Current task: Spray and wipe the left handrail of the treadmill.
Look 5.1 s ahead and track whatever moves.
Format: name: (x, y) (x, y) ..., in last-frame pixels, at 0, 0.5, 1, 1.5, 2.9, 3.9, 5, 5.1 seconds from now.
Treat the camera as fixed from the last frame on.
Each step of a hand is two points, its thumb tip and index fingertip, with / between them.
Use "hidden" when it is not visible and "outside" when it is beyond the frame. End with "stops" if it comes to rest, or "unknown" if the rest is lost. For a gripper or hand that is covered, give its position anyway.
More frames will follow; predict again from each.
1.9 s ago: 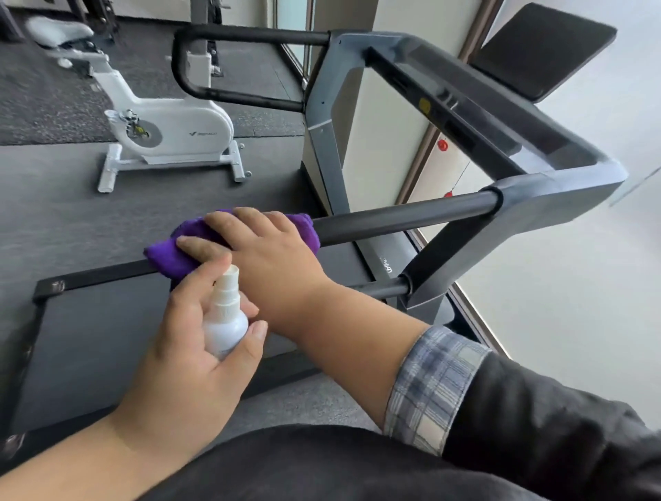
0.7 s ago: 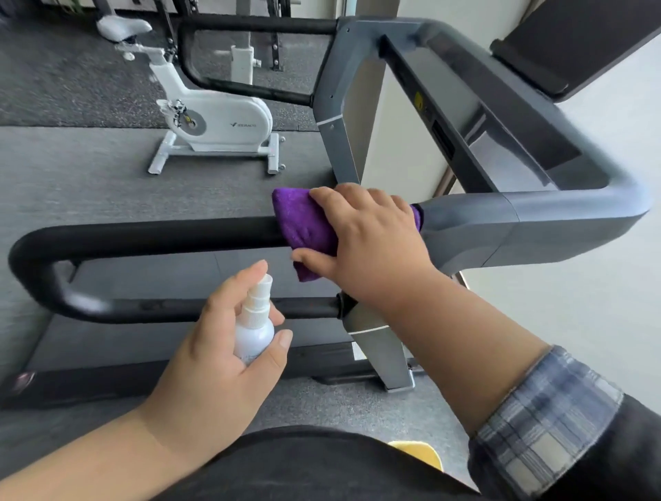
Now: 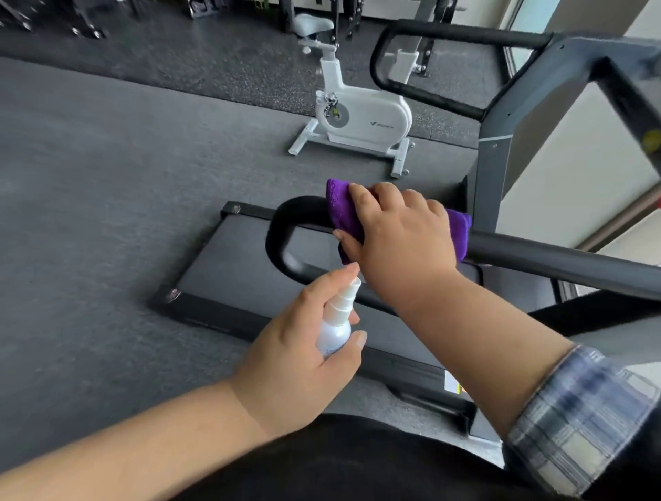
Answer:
purple cloth: (393, 219) (301, 211) (271, 262) (320, 326) (425, 310) (344, 284) (302, 263) (321, 267)
small white spray bottle: (336, 320) (178, 270) (150, 259) (256, 291) (356, 285) (276, 283) (257, 301) (268, 301)
left hand: (361, 337)/(361, 266) (208, 287)/(196, 222) (180, 284)/(165, 220) (270, 316)/(282, 267) (365, 298)/(373, 254) (289, 295)/(289, 250) (276, 313)/(274, 263) (284, 315)/(287, 266)
right hand: (340, 230)/(362, 189) (265, 250)/(270, 242) (220, 293)/(224, 282) (336, 313)/(332, 301) (413, 333)/(419, 283) (334, 299)/(343, 263) (276, 270)/(293, 236) (289, 278)/(298, 240)

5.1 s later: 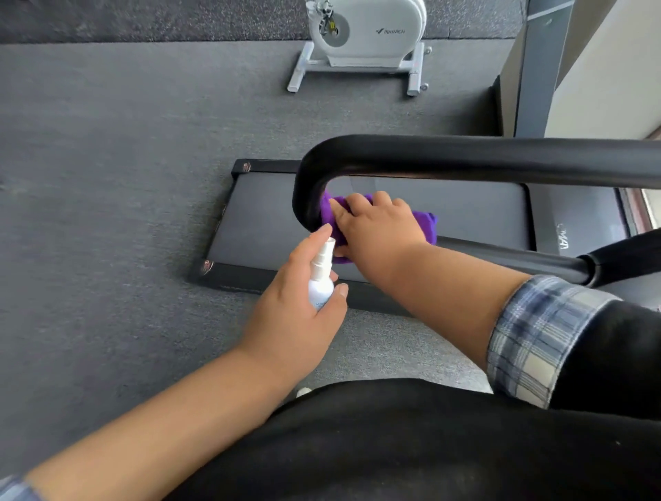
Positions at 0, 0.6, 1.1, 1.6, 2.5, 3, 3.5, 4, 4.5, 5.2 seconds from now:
purple cloth: (367, 222) (332, 225) (397, 232) (520, 255) (513, 253) (406, 234) (342, 222) (435, 240) (519, 252) (346, 221)
small white spray bottle: (321, 279) (300, 290) (371, 275) (457, 256) (474, 262) (354, 278) (294, 271) (370, 271) (418, 268) (306, 268)
left hand: (341, 290)/(338, 234) (321, 302)/(313, 246) (389, 292)/(391, 237) (466, 274)/(487, 221) (480, 276)/(506, 217) (371, 293)/(379, 239) (312, 285)/(317, 234) (382, 293)/(405, 240) (429, 291)/(448, 234) (322, 286)/(334, 232)
right hand: (332, 241)/(334, 193) (289, 232)/(315, 199) (363, 250)/(374, 198) (496, 280)/(517, 234) (491, 290)/(500, 228) (381, 262)/(391, 216) (312, 236)/(321, 190) (411, 266)/(427, 213) (491, 270)/(517, 226) (313, 227)/(328, 182)

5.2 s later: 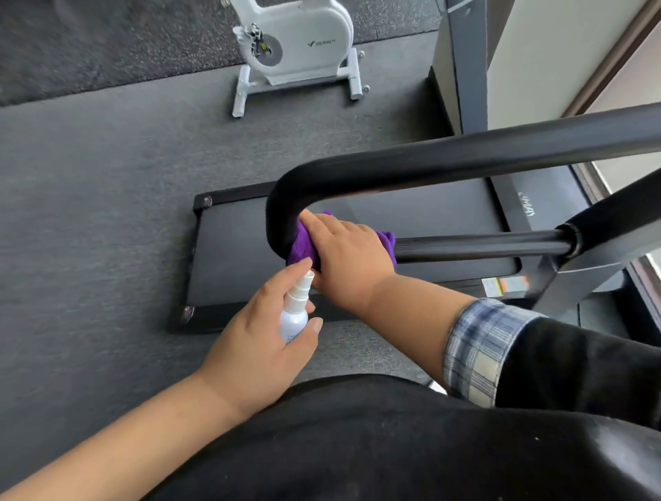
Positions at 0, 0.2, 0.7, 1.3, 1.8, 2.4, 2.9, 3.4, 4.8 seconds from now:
purple cloth: (325, 246) (323, 243) (475, 247) (496, 257) (552, 245) outside outside (650, 264) (464, 246)
small white spray bottle: (295, 311) (306, 309) (416, 304) (373, 260) (394, 257) (497, 255) (549, 244) (443, 259) (410, 305)
left hand: (316, 323)/(318, 268) (325, 320)/(332, 268) (427, 324)/(448, 267) (383, 270)/(381, 220) (393, 270)/(400, 227) (493, 264)/(504, 229) (539, 256)/(560, 219) (439, 271)/(446, 231) (421, 314)/(418, 258)
right hand: (293, 262)/(298, 209) (307, 270)/(299, 222) (453, 269)/(458, 217) (491, 265)/(489, 214) (547, 248)/(559, 200) outside outside (660, 263)/(649, 217) (453, 272)/(448, 218)

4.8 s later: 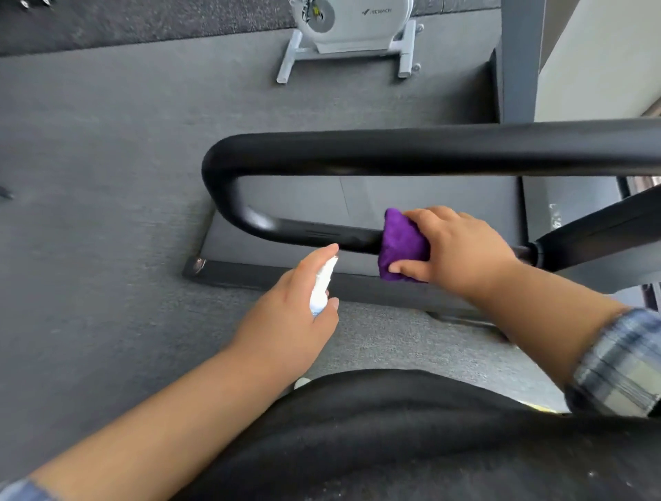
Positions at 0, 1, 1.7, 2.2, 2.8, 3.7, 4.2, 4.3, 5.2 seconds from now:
purple cloth: (411, 245) (254, 221) (350, 236) (292, 219) (404, 238) (398, 236) (448, 243) (437, 242) (281, 220)
small white spray bottle: (321, 289) (222, 280) (236, 266) (247, 273) (349, 288) (410, 292) (416, 293) (391, 295) (206, 307)
left hand: (336, 300)/(335, 246) (240, 293)/(233, 247) (254, 281)/(252, 234) (262, 290)/(265, 245) (358, 304)/(376, 255) (418, 306)/(435, 252) (425, 304)/(442, 246) (401, 307)/(414, 250) (225, 318)/(228, 265)
right hand: (388, 268)/(406, 214) (216, 228)/(251, 202) (330, 258)/(350, 203) (270, 241)/(280, 188) (386, 267)/(392, 217) (398, 258)/(385, 214) (436, 275)/(446, 222) (426, 273)/(434, 221) (250, 242)/(271, 198)

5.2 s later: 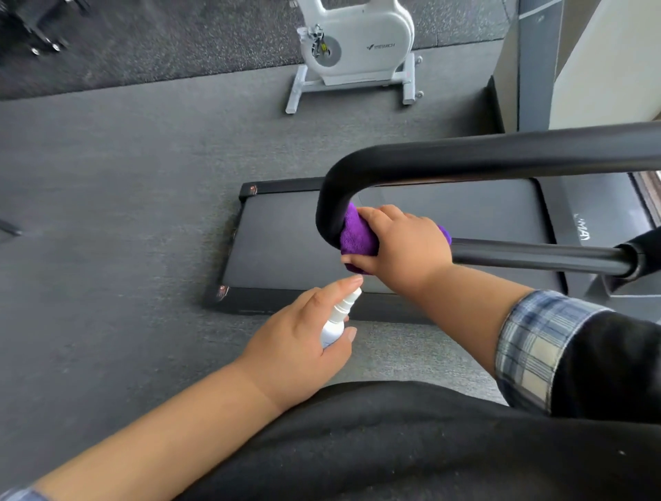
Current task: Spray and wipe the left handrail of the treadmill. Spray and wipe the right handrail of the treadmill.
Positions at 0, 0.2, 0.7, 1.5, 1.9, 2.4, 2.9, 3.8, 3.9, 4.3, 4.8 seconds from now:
purple cloth: (372, 232) (349, 225) (370, 240) (557, 256) (514, 247) (575, 267) (438, 300) outside outside outside outside
small white spray bottle: (336, 321) (314, 320) (326, 322) (403, 313) (474, 303) (520, 300) (377, 315) outside outside outside outside
left hand: (352, 332)/(358, 276) (332, 331)/(339, 276) (341, 337)/(353, 287) (413, 330)/(434, 280) (482, 320)/(507, 258) (522, 315)/(562, 259) (396, 320)/(380, 265) outside outside outside outside
right hand: (343, 256)/(357, 212) (335, 227)/(360, 187) (346, 263)/(353, 207) (542, 289)/(557, 224) (489, 276)/(484, 218) (570, 289)/(580, 215) (435, 319)/(420, 269) outside outside outside outside

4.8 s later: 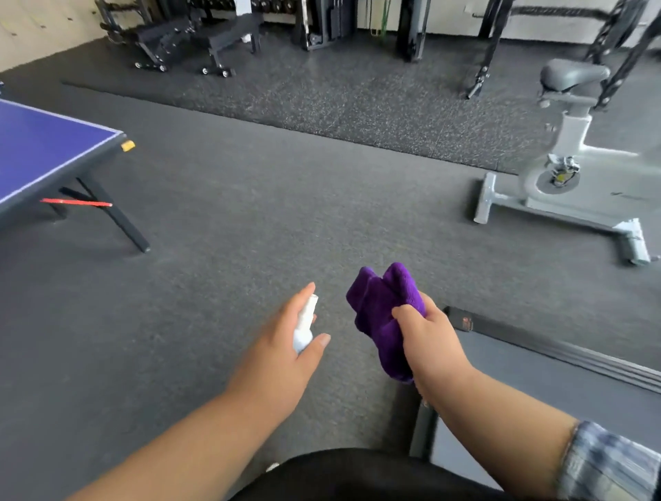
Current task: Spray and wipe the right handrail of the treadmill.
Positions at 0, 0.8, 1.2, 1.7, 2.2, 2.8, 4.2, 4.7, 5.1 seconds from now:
purple cloth: (388, 315) (488, 146) (551, 105) (601, 64) outside outside outside outside outside
small white spray bottle: (305, 327) (427, 136) (499, 90) (569, 54) outside outside outside outside outside
left hand: (324, 336)/(314, 287) (432, 153)/(448, 114) (503, 104)/(519, 73) (565, 70)/(593, 37) outside outside outside outside outside
right hand: (399, 319)/(382, 295) (495, 153)/(493, 134) (556, 109)/(556, 98) (604, 71)/(614, 53) outside outside outside outside outside

